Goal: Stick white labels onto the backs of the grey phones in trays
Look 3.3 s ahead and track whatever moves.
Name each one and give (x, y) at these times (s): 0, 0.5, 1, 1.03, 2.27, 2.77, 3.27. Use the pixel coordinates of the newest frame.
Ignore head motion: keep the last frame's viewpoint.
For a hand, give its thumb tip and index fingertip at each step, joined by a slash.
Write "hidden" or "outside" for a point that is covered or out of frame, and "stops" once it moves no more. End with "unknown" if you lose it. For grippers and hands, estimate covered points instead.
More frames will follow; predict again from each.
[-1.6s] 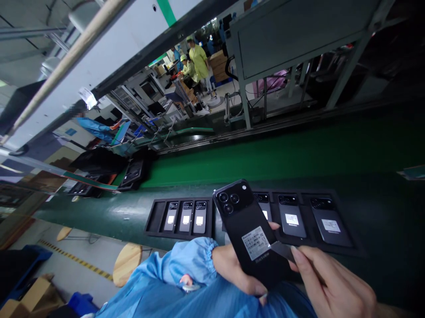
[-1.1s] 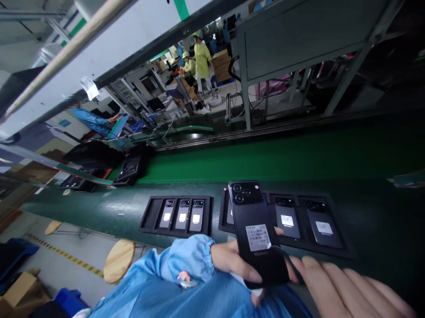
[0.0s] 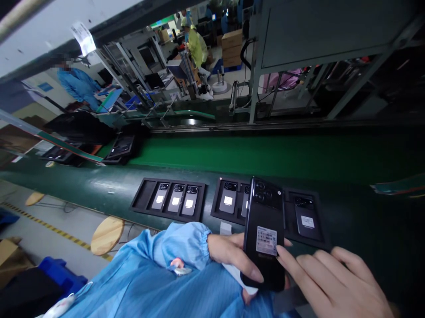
grey phone with white label: (265, 233) (266, 237) (270, 246) (270, 246) (269, 249) (270, 250) (269, 255)
flat grey metal scraper: (288, 300) (294, 306) (300, 312) (300, 312) (294, 311) (290, 303) (289, 235)
white label backing strip: (240, 279) (239, 280) (233, 279) (233, 279) (231, 273) stops
left hand: (256, 287)/(289, 259) (250, 283)/(256, 290) unknown

